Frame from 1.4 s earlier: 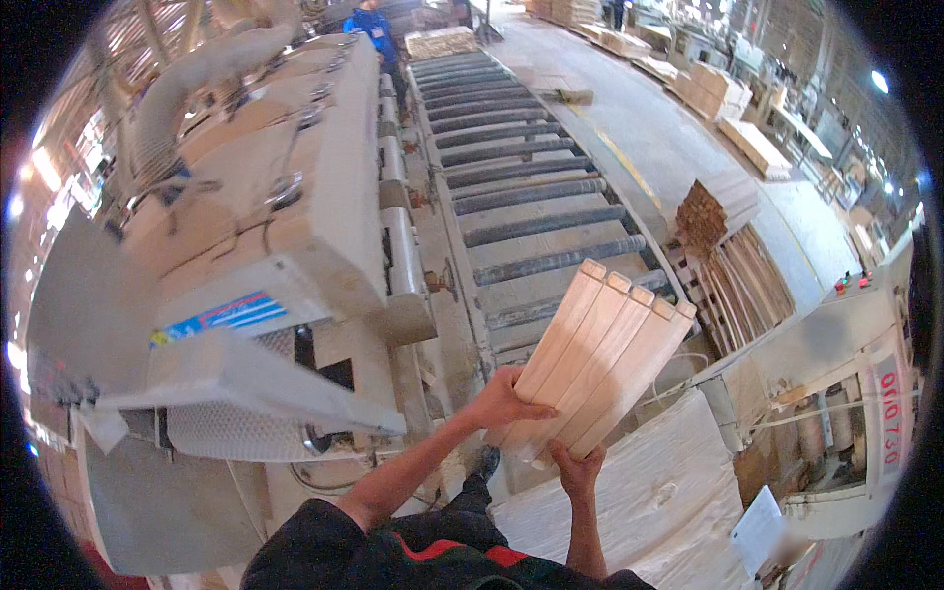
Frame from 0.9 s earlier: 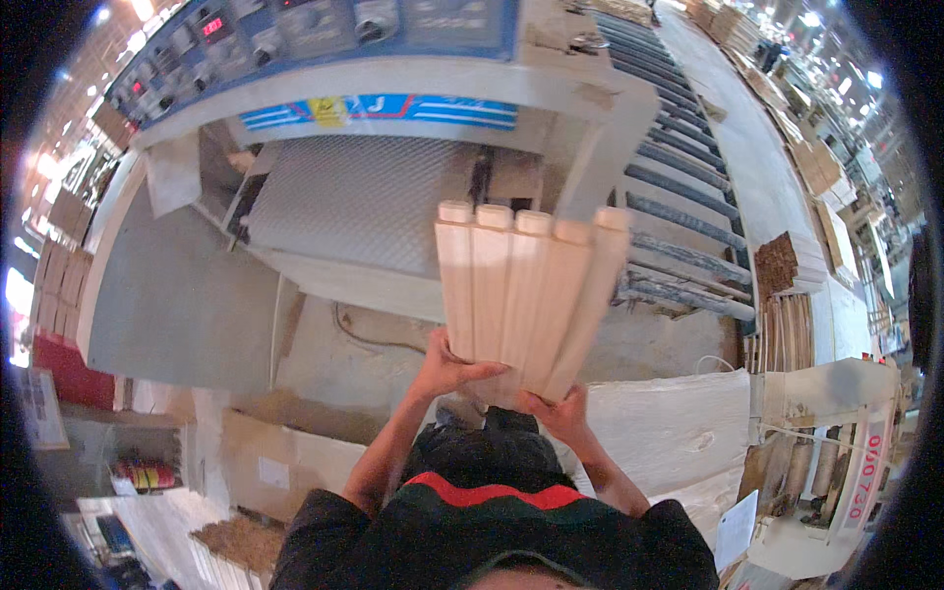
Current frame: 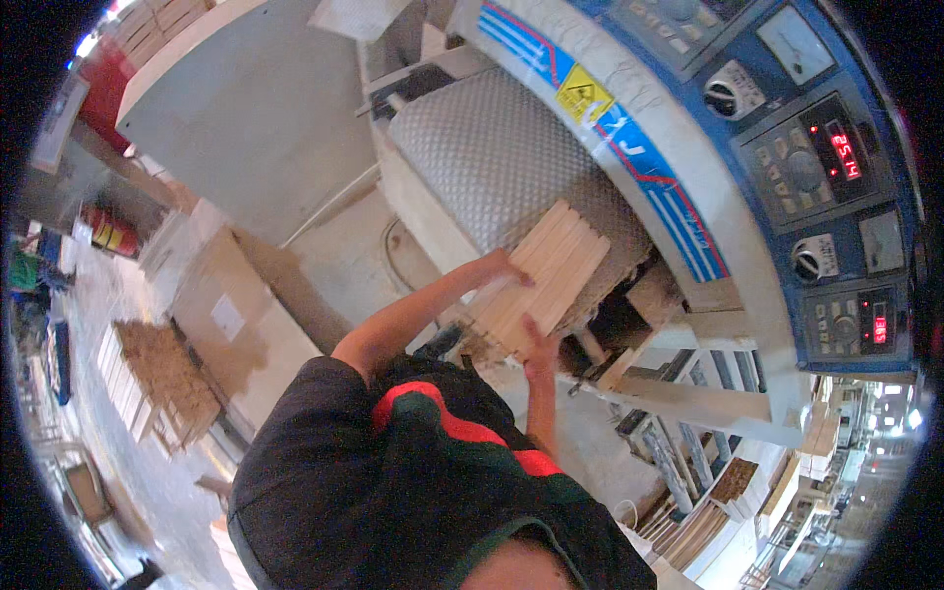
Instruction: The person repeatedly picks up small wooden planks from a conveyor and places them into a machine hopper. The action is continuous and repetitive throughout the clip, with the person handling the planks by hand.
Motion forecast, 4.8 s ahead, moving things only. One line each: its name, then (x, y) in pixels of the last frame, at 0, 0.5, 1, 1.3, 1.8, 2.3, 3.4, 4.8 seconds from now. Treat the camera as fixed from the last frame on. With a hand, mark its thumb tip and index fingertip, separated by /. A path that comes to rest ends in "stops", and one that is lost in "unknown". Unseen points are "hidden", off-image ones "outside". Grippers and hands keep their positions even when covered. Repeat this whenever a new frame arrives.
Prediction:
bundle of light wooden planks: (540, 277) (535, 265) (524, 260) (523, 259) (532, 252) (522, 266) (529, 256) (570, 225)
left hand: (527, 284)/(520, 270) (527, 258)/(525, 262) (515, 233)/(517, 251) (514, 229)/(512, 246) (507, 244)/(513, 250) (496, 264)/(499, 270) (486, 240)/(499, 258) (503, 227)/(520, 248)
right hand: (524, 318)/(533, 311) (515, 303)/(517, 299) (502, 296)/(504, 290) (500, 296)/(501, 288) (511, 291)/(509, 284) (495, 309)/(499, 303) (510, 304)/(510, 301) (536, 290)/(528, 282)

